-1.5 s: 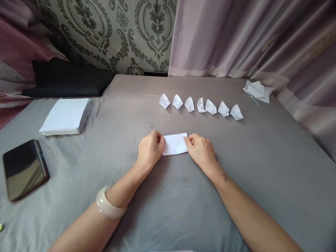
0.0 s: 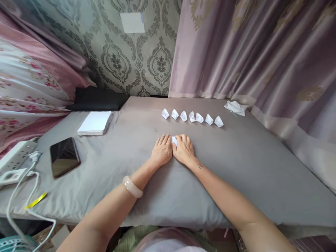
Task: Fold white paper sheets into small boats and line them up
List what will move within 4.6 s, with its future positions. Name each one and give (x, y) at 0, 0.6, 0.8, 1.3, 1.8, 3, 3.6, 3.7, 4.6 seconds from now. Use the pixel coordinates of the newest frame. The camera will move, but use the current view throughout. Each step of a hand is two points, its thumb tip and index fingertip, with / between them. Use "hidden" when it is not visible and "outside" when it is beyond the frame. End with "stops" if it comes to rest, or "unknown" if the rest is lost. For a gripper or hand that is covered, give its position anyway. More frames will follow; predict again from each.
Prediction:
white paper sheet: (174, 141) (173, 143) (174, 143) (171, 140) (171, 138) (168, 140) stops
left hand: (172, 145)/(172, 138) (166, 147)/(166, 138) (161, 147)/(163, 140) (163, 146)/(167, 147) (158, 144)/(163, 140) (162, 142)/(162, 145) (160, 142)/(161, 148) stops
right hand: (175, 143)/(176, 139) (182, 144)/(183, 137) (186, 145)/(184, 139) (177, 152)/(176, 147) (177, 149)/(177, 151) (172, 139)/(174, 146) stops

